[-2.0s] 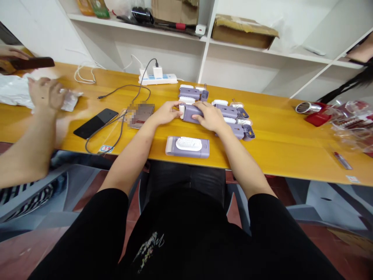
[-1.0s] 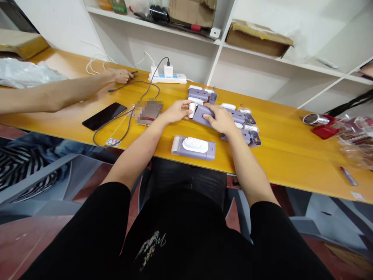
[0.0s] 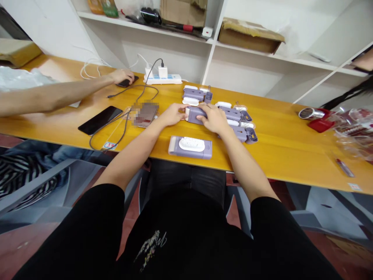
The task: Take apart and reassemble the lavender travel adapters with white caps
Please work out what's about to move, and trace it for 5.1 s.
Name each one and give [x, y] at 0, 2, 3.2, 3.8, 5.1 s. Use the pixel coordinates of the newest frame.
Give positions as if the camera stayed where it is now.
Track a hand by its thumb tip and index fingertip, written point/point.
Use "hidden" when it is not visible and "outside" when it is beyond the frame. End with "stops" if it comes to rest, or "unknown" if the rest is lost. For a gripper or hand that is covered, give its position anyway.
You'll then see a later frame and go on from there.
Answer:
lavender slotted case body: [199, 116] hidden [185, 115] [187, 114] [189, 123]
white roller in clear cap: [187, 114] hidden [198, 99] [200, 98] [191, 107]
right hand: [198, 117]/[197, 107] [204, 111]/[202, 101] [204, 102]/[202, 96] [204, 97]/[205, 93] [197, 110]/[193, 104]

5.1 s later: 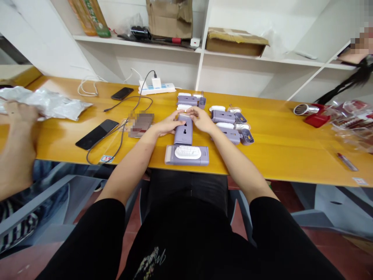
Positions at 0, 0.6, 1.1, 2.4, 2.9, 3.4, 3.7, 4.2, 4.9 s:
lavender case with white brush attached: [187, 155] [187, 155] [187, 155] [187, 155] [186, 150] [186, 137] [184, 135] [183, 142] [183, 142]
lavender slotted case body: [184, 130] [185, 127] [185, 127] [188, 126] [188, 127] [188, 123] [185, 122] [187, 128] [187, 128]
white roller in clear cap: [184, 114] [172, 119] [171, 124] [172, 123] [171, 124] hidden hidden hidden hidden
white oval brush: hidden [187, 111] [195, 113] [186, 121] [187, 122] [186, 119] [185, 118] [186, 125] [186, 125]
left hand: [187, 123]/[184, 113] [178, 121]/[170, 112] [180, 134]/[178, 118] [182, 134]/[179, 117] [181, 120]/[181, 114] [182, 124]/[181, 117] [181, 123]/[179, 115] [184, 125]/[178, 116] [184, 129]/[180, 120]
right hand: [191, 116]/[186, 111] [189, 115]/[185, 111] [196, 114]/[196, 111] [188, 122]/[184, 112] [187, 159]/[178, 142] [186, 144]/[179, 126] [188, 140]/[184, 117] [218, 116]/[216, 114] [218, 118]/[215, 119]

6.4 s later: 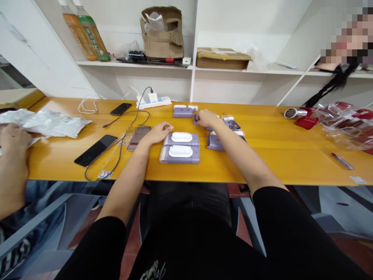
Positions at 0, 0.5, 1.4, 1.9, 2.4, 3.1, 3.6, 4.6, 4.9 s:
lavender slotted case body: [183, 112] [181, 114] [179, 125] stops
white oval brush: [180, 107] [180, 107] [180, 107] [178, 112] [183, 115] [181, 121] stops
left hand: [173, 128]/[172, 130] [172, 127]/[171, 127] [170, 128]/[171, 123] [172, 127]/[167, 118] [176, 130]/[174, 119] stops
right hand: [199, 123]/[196, 121] [186, 123]/[182, 115] [188, 109]/[186, 101] [181, 117]/[179, 112] [185, 120]/[183, 116] [184, 124]/[180, 120] stops

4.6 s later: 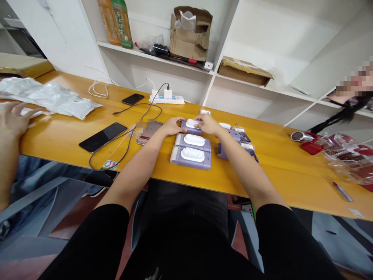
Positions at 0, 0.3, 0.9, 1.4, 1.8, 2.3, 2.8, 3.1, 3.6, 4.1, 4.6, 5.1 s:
lavender slotted case body: [192, 128] [192, 127] [191, 128] [192, 127] [192, 128] [192, 128] [200, 133] stops
lavender end cap: [209, 125] [209, 125] [209, 125] [209, 125] [209, 125] [209, 125] [200, 124] [198, 126] [196, 124] stops
small metal spring: hidden hidden hidden hidden hidden hidden hidden [226, 107] [217, 126] stops
left hand: [187, 132]/[186, 121] [187, 132]/[186, 121] [187, 132]/[186, 121] [187, 132]/[186, 121] [187, 132]/[187, 121] [187, 133]/[187, 122] [203, 131]/[202, 115] [200, 134]/[197, 121] [199, 132]/[201, 120] [201, 128]/[200, 119] [197, 126]/[200, 119] [197, 125]/[199, 119]
right hand: [195, 126]/[192, 121] [195, 125]/[192, 122] [195, 126]/[191, 121] [194, 123]/[191, 118] [206, 118]/[210, 117] [208, 117]/[209, 118] [202, 116]/[202, 115] [217, 118]/[214, 115] [209, 125]/[210, 121] [210, 125]/[210, 121] [209, 127]/[208, 123] [208, 126]/[207, 123]

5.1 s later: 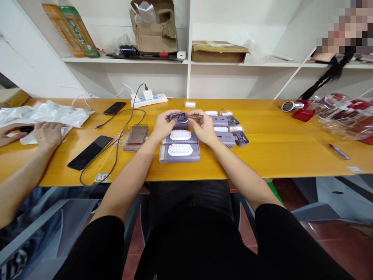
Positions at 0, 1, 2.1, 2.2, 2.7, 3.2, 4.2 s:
left hand: [180, 119]/[181, 113] [175, 122]/[181, 114] [182, 125]/[183, 110] [183, 125]/[183, 111] [185, 124]/[183, 111] [185, 126]/[184, 113] [183, 122]/[181, 112]
right hand: [187, 118]/[186, 115] [186, 121]/[185, 118] [191, 115]/[191, 112] [193, 114]/[193, 111] [186, 120]/[187, 114] [186, 121]/[186, 118] [186, 123]/[188, 109]

